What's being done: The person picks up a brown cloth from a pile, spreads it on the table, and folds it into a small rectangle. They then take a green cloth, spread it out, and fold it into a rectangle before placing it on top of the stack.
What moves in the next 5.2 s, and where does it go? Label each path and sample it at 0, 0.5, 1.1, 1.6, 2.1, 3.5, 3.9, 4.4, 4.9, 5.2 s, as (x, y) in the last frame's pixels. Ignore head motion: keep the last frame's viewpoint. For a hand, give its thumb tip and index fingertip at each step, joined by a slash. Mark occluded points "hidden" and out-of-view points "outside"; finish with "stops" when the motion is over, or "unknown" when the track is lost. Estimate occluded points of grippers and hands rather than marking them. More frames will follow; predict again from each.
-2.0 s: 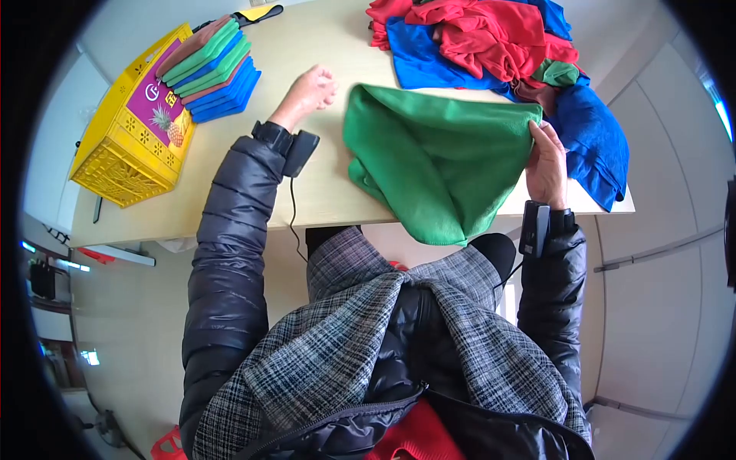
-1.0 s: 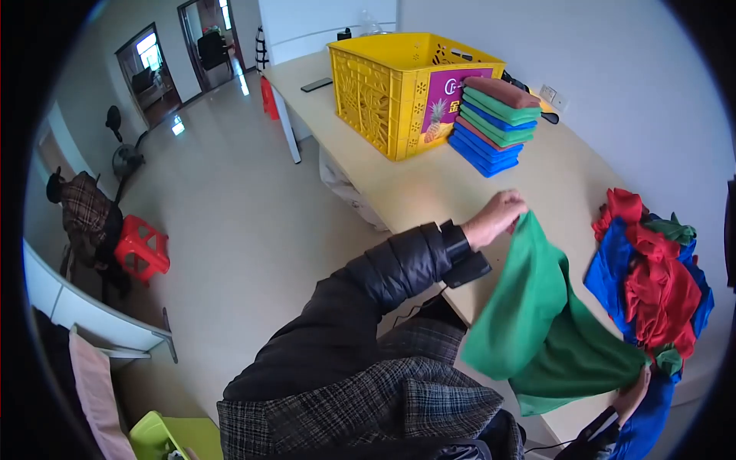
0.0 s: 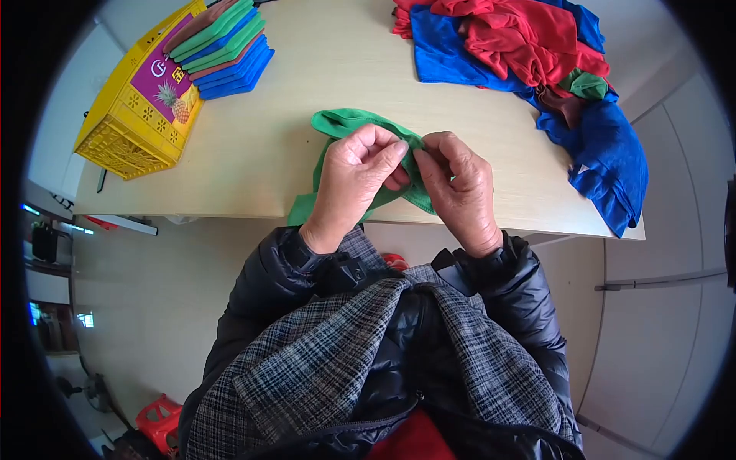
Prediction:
green cloth: (385, 144) (362, 137) (366, 169) (389, 80) (411, 105) (324, 111) (384, 156) (374, 155) (369, 157) (368, 154)
left hand: (403, 143)/(403, 152) (395, 152)/(399, 159) (323, 100)/(320, 97) outside (265, 29)/(267, 40) outside (378, 67)/(386, 66) (288, 187)/(284, 191) (296, 207)/(284, 215) (302, 213)/(292, 208)
right hand: (418, 157)/(424, 149) (410, 171)/(415, 159) (445, 172)/(448, 164) (559, 83)/(565, 76) (571, 103)/(576, 97) (452, 164)/(444, 162) (464, 210)/(463, 212) (468, 214)/(466, 217) (466, 212)/(466, 209) (473, 195)/(470, 186)

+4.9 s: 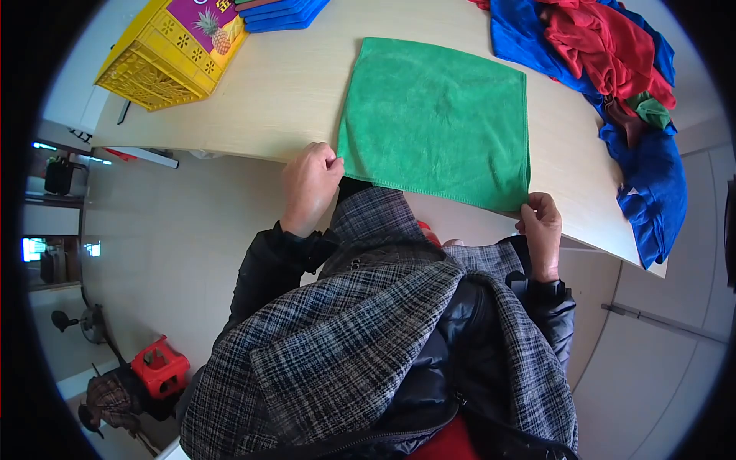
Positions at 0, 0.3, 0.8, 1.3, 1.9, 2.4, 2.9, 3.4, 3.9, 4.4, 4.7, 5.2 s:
green cloth: (437, 121) (439, 117) (440, 107) (432, 115) (431, 126) (446, 123) (450, 130) (451, 130) (482, 143) (487, 132) (532, 83) (349, 5)
left hand: (342, 159)/(327, 165) (351, 168)/(339, 160) (375, 169)/(372, 148) (299, 159)/(304, 149) (330, 165)/(338, 176) (328, 156)/(329, 147) (332, 172)/(332, 158) (327, 161)/(326, 150) (517, 77)/(516, 74) (528, 53)/(528, 51) outside unknown
right hand: (524, 205)/(523, 201) (539, 191)/(536, 180) (561, 153)/(554, 137) (539, 195)/(532, 186) (522, 218)/(518, 208) (531, 213)/(533, 202) (528, 223)/(531, 215) (523, 227)/(531, 218) (524, 217)/(537, 208) (535, 214)/(540, 201) (616, 194)/(622, 180) (583, 163)/(592, 123)

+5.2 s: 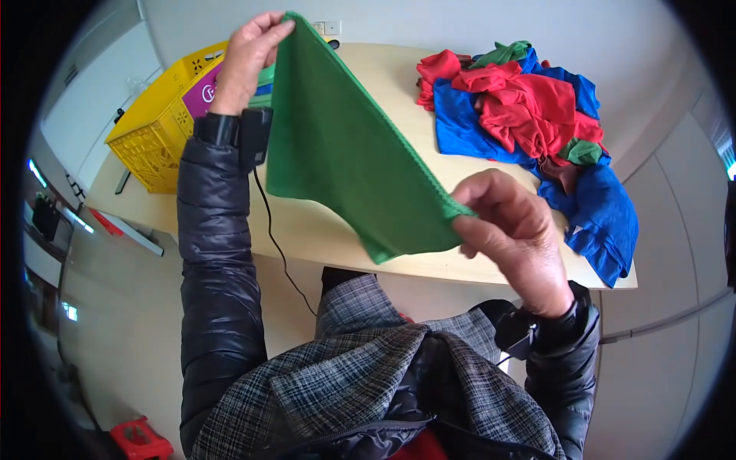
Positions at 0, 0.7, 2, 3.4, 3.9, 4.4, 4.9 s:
green cloth: (345, 155) (415, 229) (393, 225) (396, 205) (398, 206) (400, 226) (405, 225)
left hand: (289, 26)/(295, 20) (451, 160)/(452, 156) (318, 269)/(327, 255) (327, 186)/(319, 194) (329, 196)/(321, 185) (326, 210)/(322, 194) (335, 211)/(328, 190)
right hand: (457, 221)/(456, 203) (466, 277)/(470, 270) (467, 282)/(456, 258) (463, 199)/(466, 207) (463, 210)/(469, 210) (466, 240)/(472, 234) (449, 233)/(456, 215)

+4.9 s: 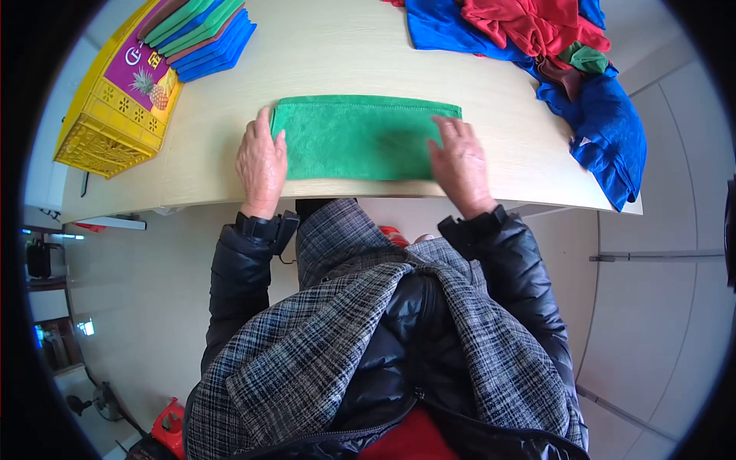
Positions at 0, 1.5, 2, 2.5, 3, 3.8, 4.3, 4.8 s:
left hand: (285, 133)/(272, 111) (381, 161)/(379, 131) (312, 145)/(303, 119) (347, 126)/(340, 98) (347, 140)/(338, 110) (351, 145)/(341, 115) (387, 162)/(382, 126) (342, 151)/(333, 119)
right hand: (434, 141)/(441, 118) (396, 152)/(404, 121) unknown

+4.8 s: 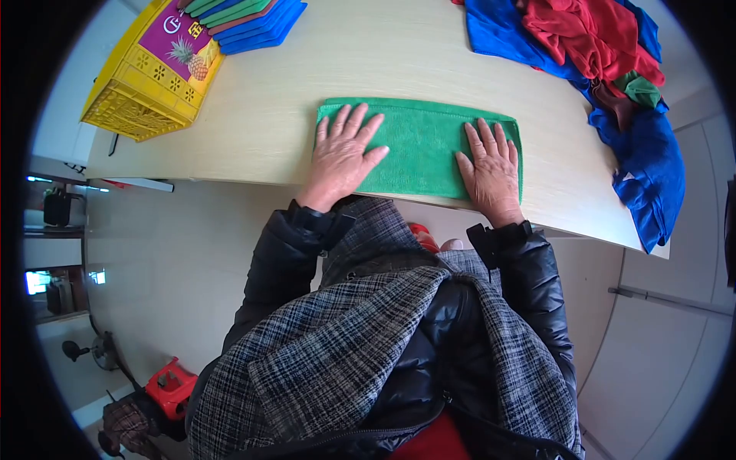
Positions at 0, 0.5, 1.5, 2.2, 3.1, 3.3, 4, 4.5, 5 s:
green cloth: (419, 147) (419, 147) (377, 143) (454, 141) (446, 138) (437, 137) stops
left hand: (385, 150)/(379, 115) (343, 136)/(318, 124) (300, 114)/(315, 103) (475, 112)/(467, 102) (439, 164)/(438, 129) (439, 167)/(439, 129) (427, 125)/(416, 92) (430, 190)/(432, 142) (426, 179)/(426, 137)
right hand: (459, 155)/(471, 124) (470, 145)/(489, 117) (390, 152)/(400, 118) (418, 220)/(412, 201) (427, 226)/(418, 195) (432, 231)/(426, 196) (453, 140)/(473, 112) unknown

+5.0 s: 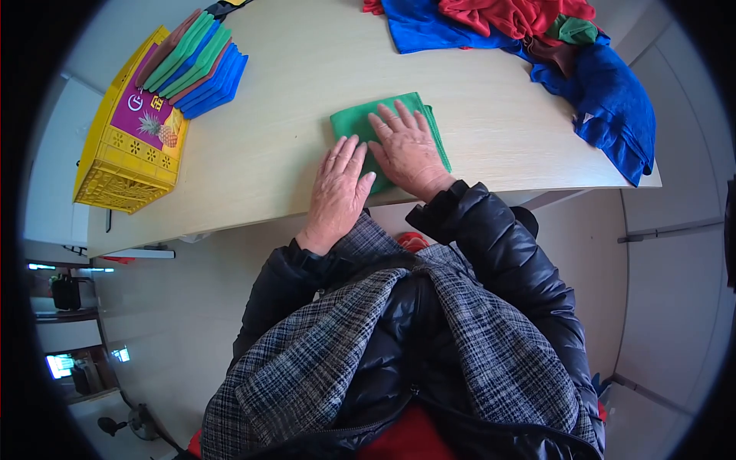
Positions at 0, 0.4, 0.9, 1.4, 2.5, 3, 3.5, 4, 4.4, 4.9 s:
left hand: (373, 180)/(362, 143) (375, 175)/(360, 138) (366, 176)/(351, 141) (376, 138)/(360, 114) (383, 192)/(367, 153) (378, 195)/(367, 154) (375, 194)/(367, 154) (370, 196)/(369, 160) (367, 197)/(368, 163) (366, 198)/(365, 165)
right hand: (372, 145)/(379, 114) (373, 138)/(380, 108) (399, 129)/(410, 102) unknown

